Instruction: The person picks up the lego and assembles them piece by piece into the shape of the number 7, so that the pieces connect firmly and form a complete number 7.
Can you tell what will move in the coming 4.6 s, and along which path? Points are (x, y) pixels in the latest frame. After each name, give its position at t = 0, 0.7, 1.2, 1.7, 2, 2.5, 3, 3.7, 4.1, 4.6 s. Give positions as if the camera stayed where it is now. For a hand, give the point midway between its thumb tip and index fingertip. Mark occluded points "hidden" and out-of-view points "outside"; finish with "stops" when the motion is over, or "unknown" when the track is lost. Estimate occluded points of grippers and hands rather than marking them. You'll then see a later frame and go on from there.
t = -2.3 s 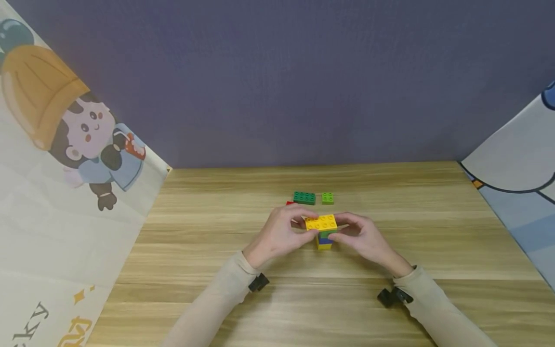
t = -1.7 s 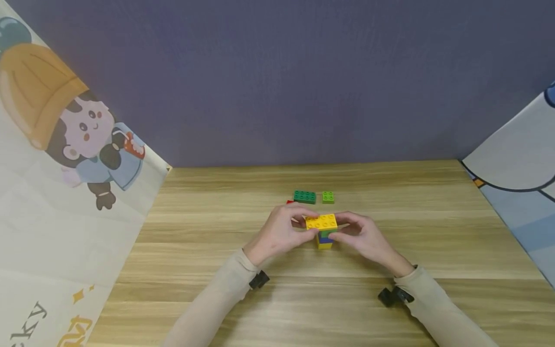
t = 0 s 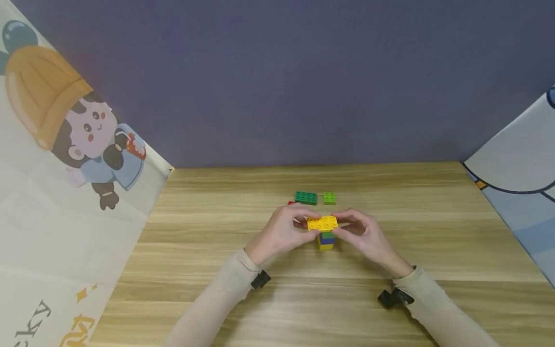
left hand: (323, 228) (322, 227) (315, 224) (306, 219) (303, 215) (301, 209) stops

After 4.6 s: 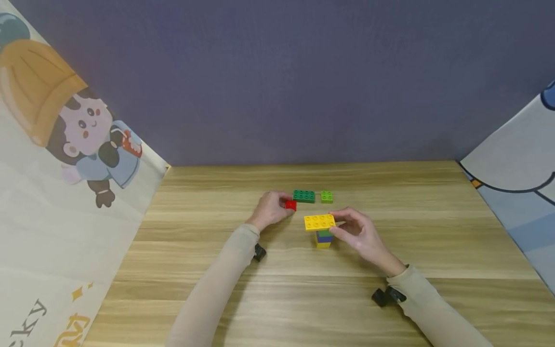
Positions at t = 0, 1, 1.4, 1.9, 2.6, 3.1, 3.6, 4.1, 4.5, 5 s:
small red lego brick: (290, 204) (291, 203) (290, 203) (287, 203) (290, 212) (293, 214) (293, 213) (296, 218) stops
left hand: (295, 207) (296, 204) (295, 205) (291, 207) (296, 216) (298, 218) (299, 219) (303, 223) (305, 223) (309, 223)

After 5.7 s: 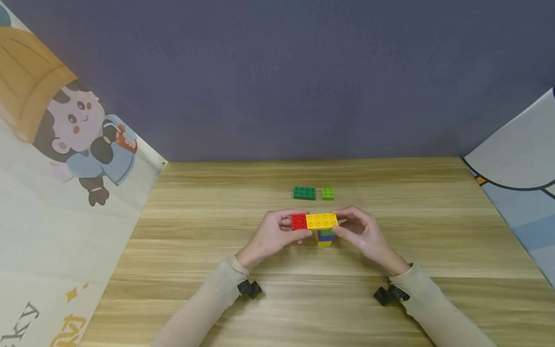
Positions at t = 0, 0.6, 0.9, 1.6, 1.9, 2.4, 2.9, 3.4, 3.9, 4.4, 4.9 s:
small red lego brick: (298, 222) (298, 222) (299, 222) (300, 219) (300, 219) (299, 219) (299, 218) (302, 218) (306, 208) (307, 208) (305, 212)
left hand: (313, 225) (314, 225) (314, 225) (315, 220) (315, 220) (314, 220) (315, 220) (317, 220) (321, 209) (322, 209) (320, 214)

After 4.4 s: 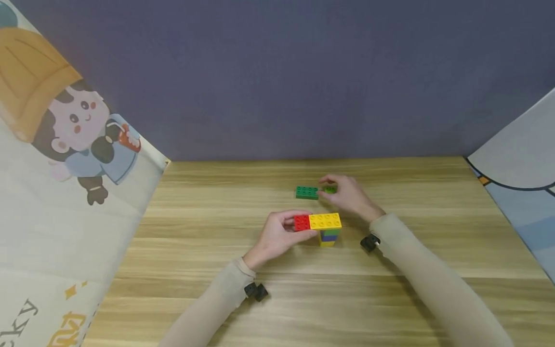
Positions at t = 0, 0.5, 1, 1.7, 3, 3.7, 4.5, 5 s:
small red lego brick: (302, 223) (300, 227) (293, 239) (294, 235) (293, 242) (293, 241) (292, 244) (293, 248)
long dark green lego brick: (307, 193) (306, 196) (303, 204) (304, 201) (301, 212) (300, 224) (304, 230) (302, 236)
left hand: (317, 225) (315, 230) (308, 243) (310, 240) (309, 246) stops
right hand: (321, 188) (315, 195) (311, 205) (313, 203) (313, 217) (314, 228) (317, 235) (315, 240)

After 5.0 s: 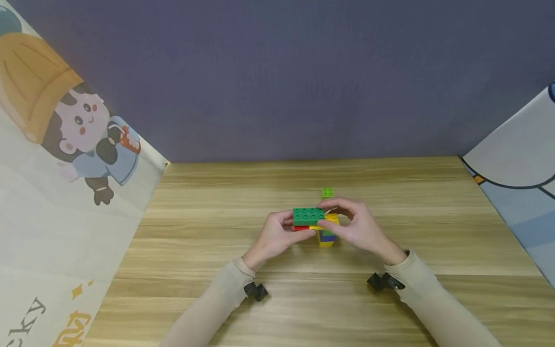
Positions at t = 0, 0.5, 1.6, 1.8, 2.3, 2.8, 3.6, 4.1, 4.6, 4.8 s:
left hand: (316, 227) (316, 228) (311, 220) (307, 214) (309, 215) (310, 215) (315, 214) (318, 218) (324, 213) (328, 210)

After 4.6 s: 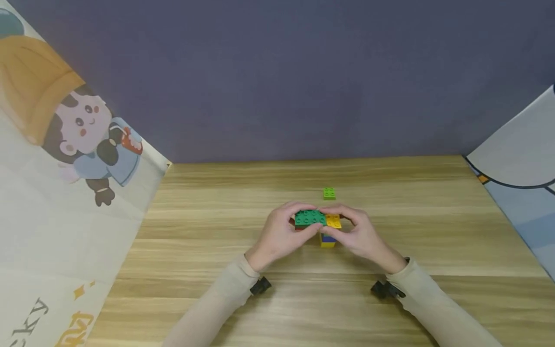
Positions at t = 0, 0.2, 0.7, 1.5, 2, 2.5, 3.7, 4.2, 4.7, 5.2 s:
right hand: (323, 223) (325, 219) (325, 221) (330, 218) (336, 204) (335, 201) stops

